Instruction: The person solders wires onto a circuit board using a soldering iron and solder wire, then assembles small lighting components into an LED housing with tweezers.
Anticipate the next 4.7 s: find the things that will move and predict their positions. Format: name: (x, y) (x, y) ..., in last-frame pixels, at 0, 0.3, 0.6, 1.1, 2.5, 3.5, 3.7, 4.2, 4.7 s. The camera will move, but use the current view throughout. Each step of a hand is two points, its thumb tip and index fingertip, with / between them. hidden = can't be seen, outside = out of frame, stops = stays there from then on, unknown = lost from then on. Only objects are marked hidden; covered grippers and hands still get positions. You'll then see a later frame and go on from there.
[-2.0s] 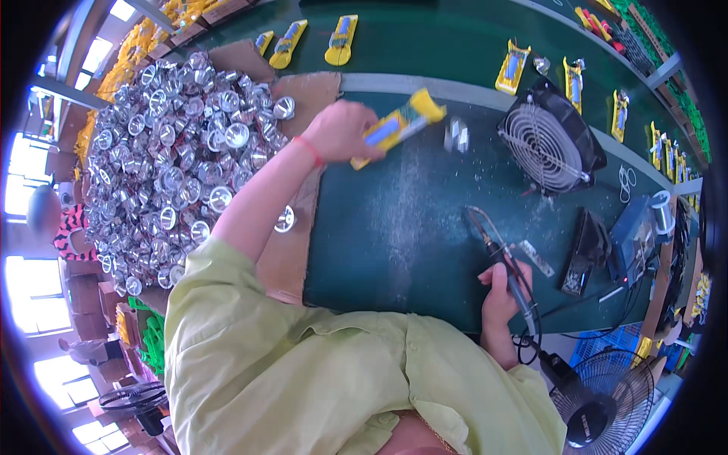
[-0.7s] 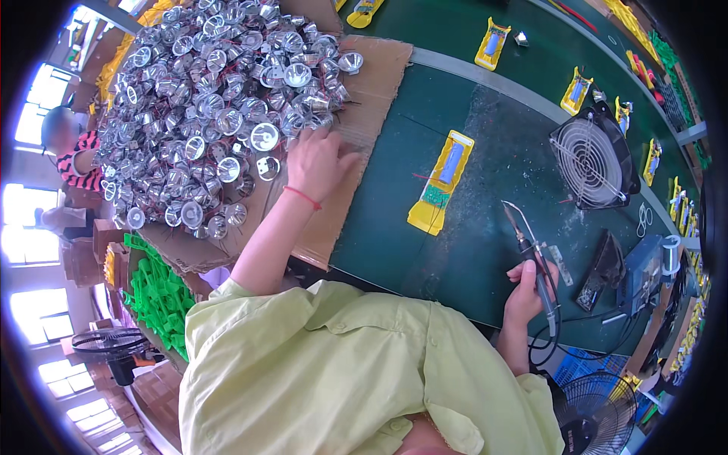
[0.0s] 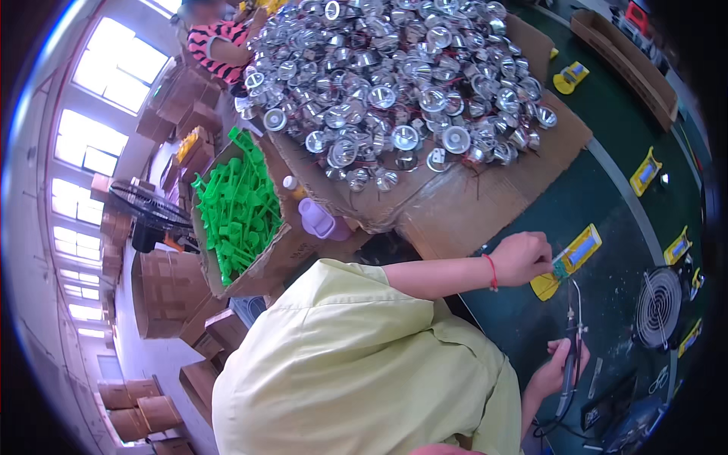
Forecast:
soldering iron with solder feeder: (571, 355) (573, 347) (569, 349) (558, 338) (565, 338) (559, 339) (558, 337) (567, 344) (570, 366)
silver LED reflector cup with wires: hidden hidden hidden hidden hidden (525, 257) (527, 268) (531, 295) (533, 322)
left hand: (547, 270)/(543, 264) (545, 267)/(539, 262) (540, 266)/(533, 263) (535, 263)/(529, 260) (538, 261)/(526, 258) (534, 266)/(531, 261) (537, 265)/(533, 260) (537, 262)/(532, 257) (558, 235)/(570, 230)
right hand: (566, 340)/(573, 337) (569, 336)/(575, 331) (562, 339)/(570, 335) (551, 329)/(560, 326) (561, 329)/(567, 327) (554, 332)/(562, 330) (553, 331)/(560, 330) (563, 336)/(569, 334) (569, 354)/(572, 353)

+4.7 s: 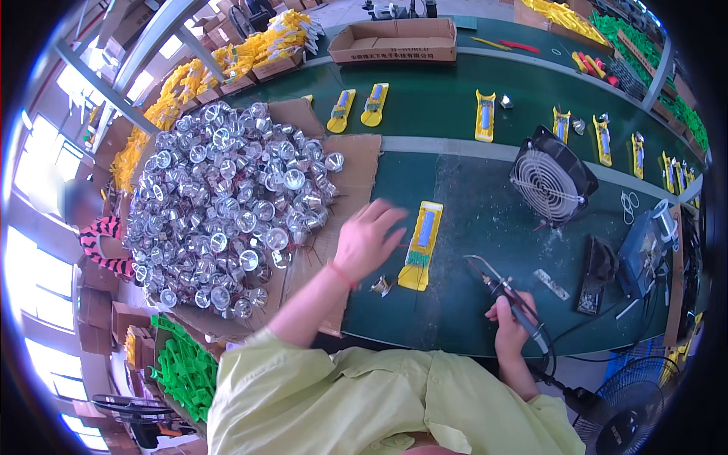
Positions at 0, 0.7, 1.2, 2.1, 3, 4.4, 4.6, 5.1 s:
soldering iron with solder feeder: (514, 304) (542, 299) (524, 312) (501, 309) (491, 306) (518, 297) stops
yellow housing with battery and board: (421, 245) (425, 270) (425, 269) (424, 269) (424, 269) (443, 156) (455, 111) (465, 115)
yellow housing with battery and board: (374, 104) (374, 104) (374, 104) (374, 104) (374, 104) (374, 104) (374, 104) (413, 137)
silver LED reflector cup with wires: (381, 286) (381, 286) (381, 286) (381, 286) (381, 286) (474, 171) (487, 105) (498, 109)
left hand: (402, 234)/(407, 223) (414, 287)/(421, 271) (426, 288)/(430, 283) (420, 274)/(417, 271) (423, 276)/(422, 272) (436, 195)/(420, 183) (456, 126)/(436, 121) (415, 170)/(411, 142)
right hand: (501, 298)/(506, 294) (534, 295)/(539, 291) (510, 301)/(517, 297) (490, 308)/(497, 301) (480, 306)/(487, 298) (509, 296)/(515, 293) (502, 293)/(508, 291) (503, 287)/(509, 285)

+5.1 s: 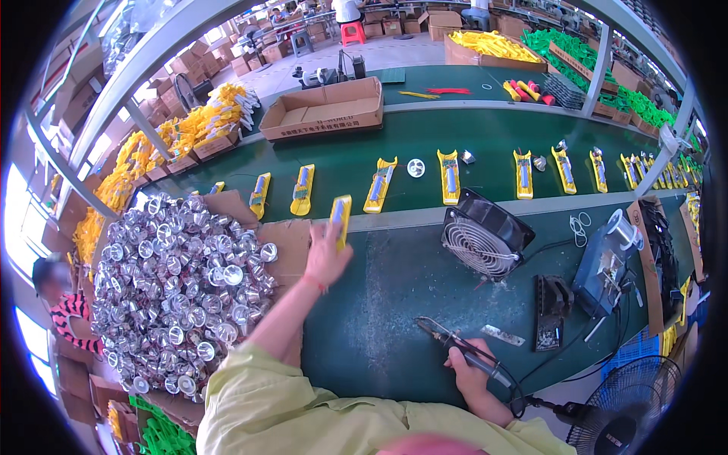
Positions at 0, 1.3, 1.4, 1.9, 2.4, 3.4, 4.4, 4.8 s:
soldering iron with solder feeder: (470, 354) (473, 356) (474, 354) (465, 365) (459, 367) (436, 375) (438, 368) (431, 371)
yellow housing with battery and board: (339, 222) (372, 326) stops
silver LED reflector cup with wires: hidden (314, 330) (311, 331) (317, 324) (323, 317) stops
left hand: (348, 250)/(341, 223) (321, 343)/(312, 329) (319, 347)/(312, 332) (330, 334)/(326, 318) (267, 300)/(274, 296) (359, 352)/(356, 353) (363, 353)/(360, 354) (367, 353)/(362, 355)
right hand: (452, 350)/(459, 346) (458, 353)/(465, 347) (459, 353)/(466, 347) (449, 364)/(454, 356) (440, 364)/(446, 355) (424, 375)/(431, 366) (427, 370)/(435, 360) (422, 371)/(429, 363)

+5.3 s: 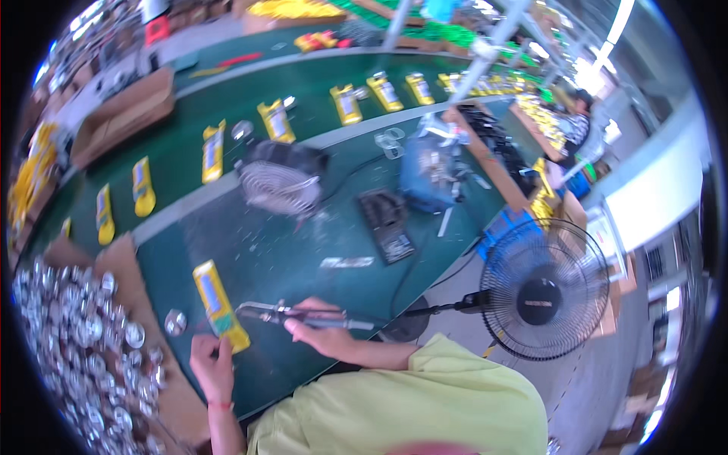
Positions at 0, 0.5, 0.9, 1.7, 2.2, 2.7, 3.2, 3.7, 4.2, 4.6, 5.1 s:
soldering iron with solder feeder: (307, 317) (348, 302) (361, 286) (328, 323) (311, 324) (309, 324) (326, 308) (340, 291) (339, 288) (333, 292) (330, 286)
yellow housing with battery and board: (218, 307) (223, 310) (233, 324) (239, 324) (239, 324) (239, 324) (239, 324) (228, 328) (205, 190) (219, 148) (219, 148)
yellow housing with battery and board: (142, 187) (142, 187) (142, 187) (142, 187) (142, 187) (142, 187) (142, 187) (142, 187) (142, 187) (183, 162) (209, 253)
silver LED reflector cup with wires: (249, 347) (276, 343) (276, 343) (276, 343) (276, 343) (276, 343) (276, 343) (276, 343) (226, 170) (242, 131) (242, 131)
left hand: (225, 343)/(222, 348) (211, 306)/(225, 292) (232, 350)/(228, 336) (239, 333)/(233, 331) (240, 329)/(236, 328) (240, 329)/(238, 328) (239, 328)/(236, 326) (234, 335)/(219, 317) (217, 201)/(199, 204) (204, 151)/(185, 141) (218, 281)/(205, 247)
right hand: (291, 324)/(292, 316) (328, 305)/(329, 296) (342, 290)/(344, 281) (317, 331)/(316, 319) (302, 328)/(304, 317) (300, 328)/(303, 318) (318, 311)/(321, 299) (327, 291)/(330, 284) (320, 291)/(326, 286) (317, 295)/(323, 290) (316, 290)/(320, 285)

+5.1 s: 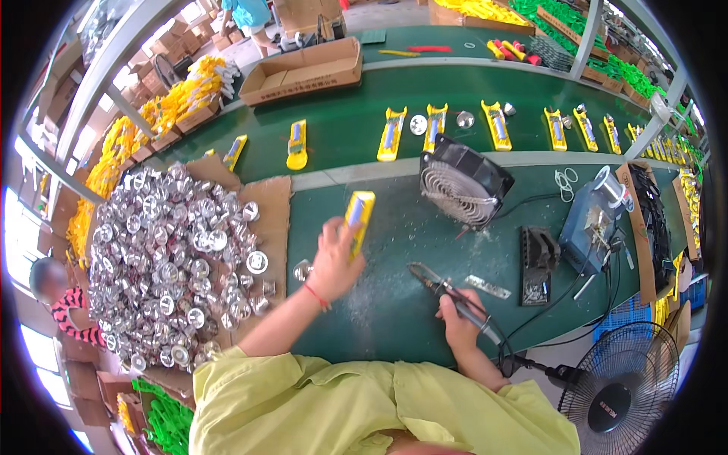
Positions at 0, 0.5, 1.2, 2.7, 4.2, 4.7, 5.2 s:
soldering iron with solder feeder: (457, 300) (463, 305) (457, 307) (419, 321) (422, 313) stops
yellow housing with battery and board: (356, 225) (363, 273) stops
silver LED reflector cup with wires: (303, 271) (306, 270) (290, 268) (337, 301) hidden (344, 303) (343, 302)
left hand: (357, 255)/(358, 221) (311, 298)/(319, 288) (293, 277)/(296, 267) (346, 295)/(343, 297) unknown
right hand: (444, 299)/(449, 295) (446, 301)/(451, 294) (438, 298)/(442, 295) (408, 322)/(417, 312) (411, 316)/(419, 306) (404, 316)/(412, 307) (411, 317)/(420, 307)

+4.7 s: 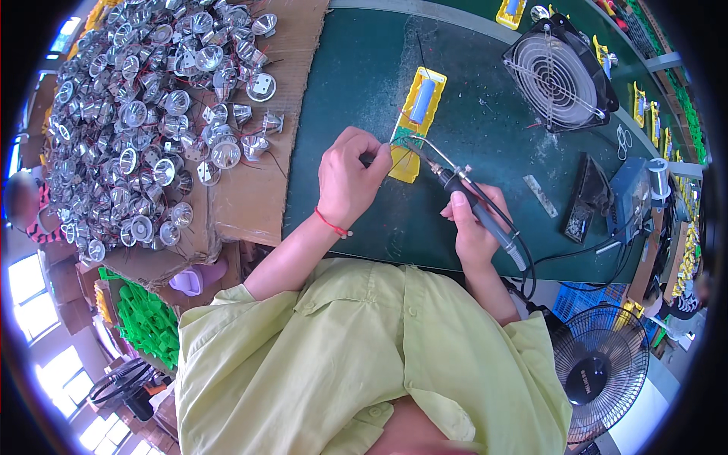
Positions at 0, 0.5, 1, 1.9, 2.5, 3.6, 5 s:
soldering iron with solder feeder: (469, 199) (475, 199) (471, 205) (500, 215) (536, 226) (482, 222) (507, 200)
yellow housing with battery and board: (414, 123) (414, 123) (414, 123) (414, 123) (401, 157) (398, 159) outside
silver LED reflector cup with wires: (366, 159) (364, 158) (366, 160) (424, 207) (424, 207) (424, 207) outside
left hand: (383, 148)/(376, 153) (382, 149)/(374, 152) (386, 150)/(379, 155) (352, 119)/(358, 102) (377, 173)/(381, 155) (399, 164)/(397, 161) (360, 21)/(348, 6)
right hand: (454, 196)/(465, 186) (464, 200)/(474, 190) (458, 205)/(469, 195) (480, 208)/(489, 200) (525, 214)/(533, 209) (469, 217)/(479, 209) (498, 192)/(505, 189)

